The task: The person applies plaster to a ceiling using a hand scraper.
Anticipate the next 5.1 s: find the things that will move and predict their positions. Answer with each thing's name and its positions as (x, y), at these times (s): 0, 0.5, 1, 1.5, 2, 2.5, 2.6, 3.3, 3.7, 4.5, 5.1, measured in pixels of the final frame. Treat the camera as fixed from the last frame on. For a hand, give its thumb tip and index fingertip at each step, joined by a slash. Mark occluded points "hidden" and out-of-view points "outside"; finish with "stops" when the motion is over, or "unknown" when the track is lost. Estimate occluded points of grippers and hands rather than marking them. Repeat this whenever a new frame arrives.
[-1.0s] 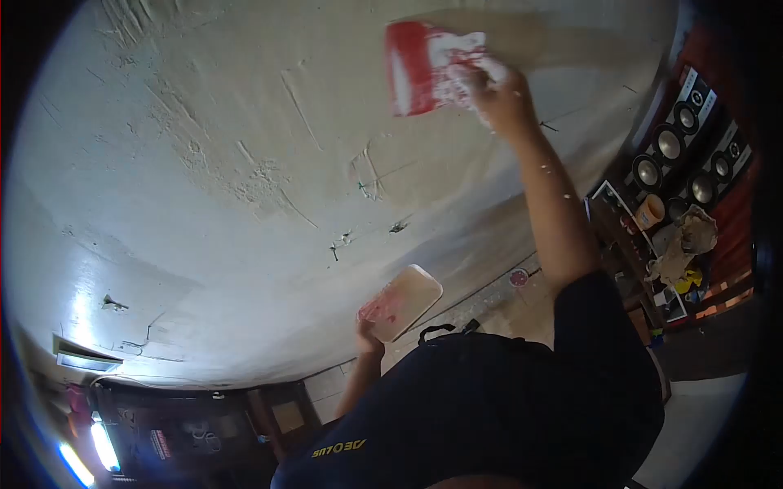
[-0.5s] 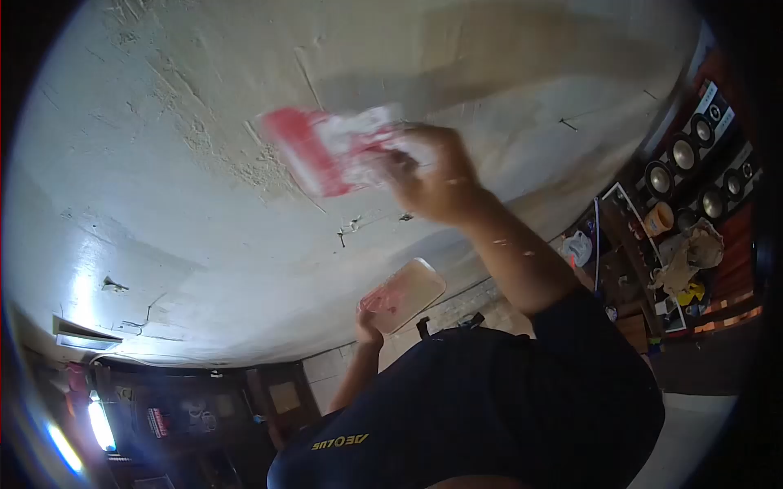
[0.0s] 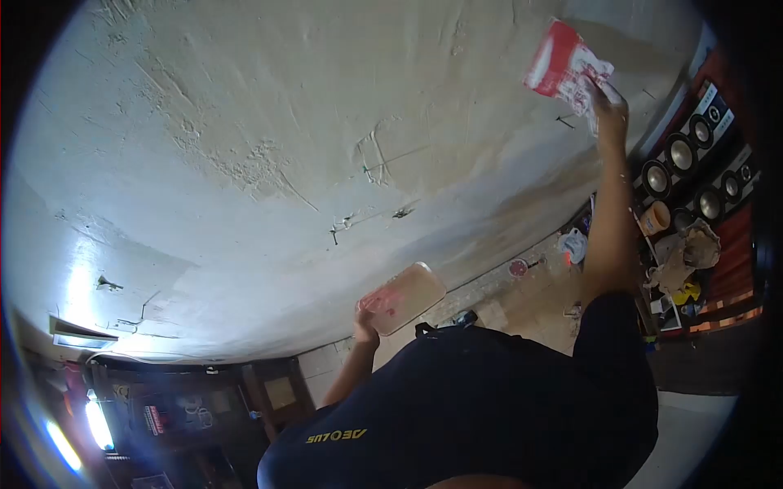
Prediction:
red plaster-covered hand scraper: (568, 70) (318, 151) (503, 118) (580, 118) (530, 131) (438, 163) (504, 143) (480, 171) (535, 210) (581, 261) (542, 257)
wide beige and pink plaster plate: (403, 298) (411, 294) (405, 299) (409, 300) (421, 292) (420, 294) (420, 292) (436, 281) (457, 263) (530, 234) (527, 243)
left hand: (362, 304)/(374, 293) (373, 303)/(384, 292) (369, 305)/(379, 295) (371, 309)/(383, 296) (382, 298)/(392, 285) (382, 301)/(391, 287) (383, 301)/(392, 288) (396, 284)/(409, 274) (421, 262)/(428, 253) (503, 228)/(503, 215) (518, 231)/(513, 213)
right hand: (587, 85)/(587, 75) (351, 169)/(356, 159) (530, 140)/(528, 134) (591, 135)/(590, 130) (545, 140)/(545, 141) (465, 168)/(467, 160) (523, 148)/(522, 146) (502, 176)/(504, 174) (544, 224)/(544, 222) (583, 277)/(583, 274) (545, 257)/(548, 253)

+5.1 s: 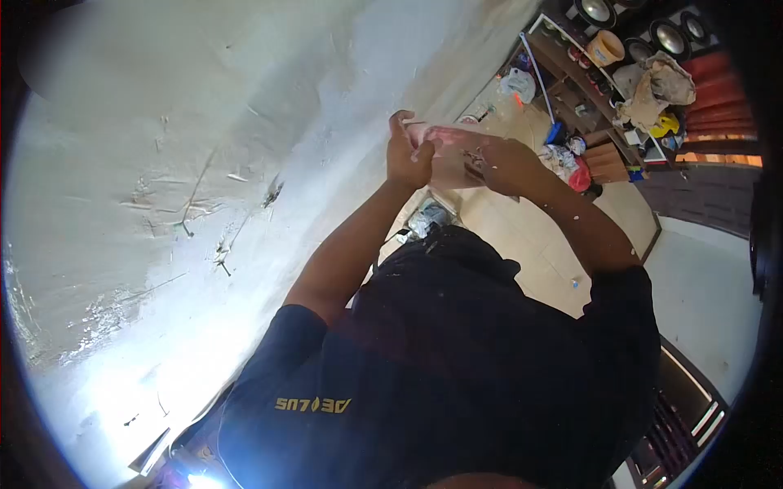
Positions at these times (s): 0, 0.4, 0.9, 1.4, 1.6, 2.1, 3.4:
red plaster-covered hand scraper: (472, 164) (471, 176) (470, 188) (476, 181) (479, 178) (479, 177) (456, 93)
wide beige and pink plaster plate: (445, 152) (433, 151) (438, 178) (446, 194) (445, 197) (446, 199) (419, 151)
left hand: (427, 142)/(412, 117) (443, 151)/(416, 125) (448, 159)/(418, 137) (453, 157)/(423, 132) (451, 153)/(423, 130) (454, 150)/(433, 135) (369, 143)/(375, 132)
right hand: (477, 164)/(480, 154) (476, 164)/(479, 161) (477, 165)/(472, 171) (479, 159)/(483, 155) (481, 163)/(490, 142) (481, 161)/(491, 150) (503, 119)/(486, 79)

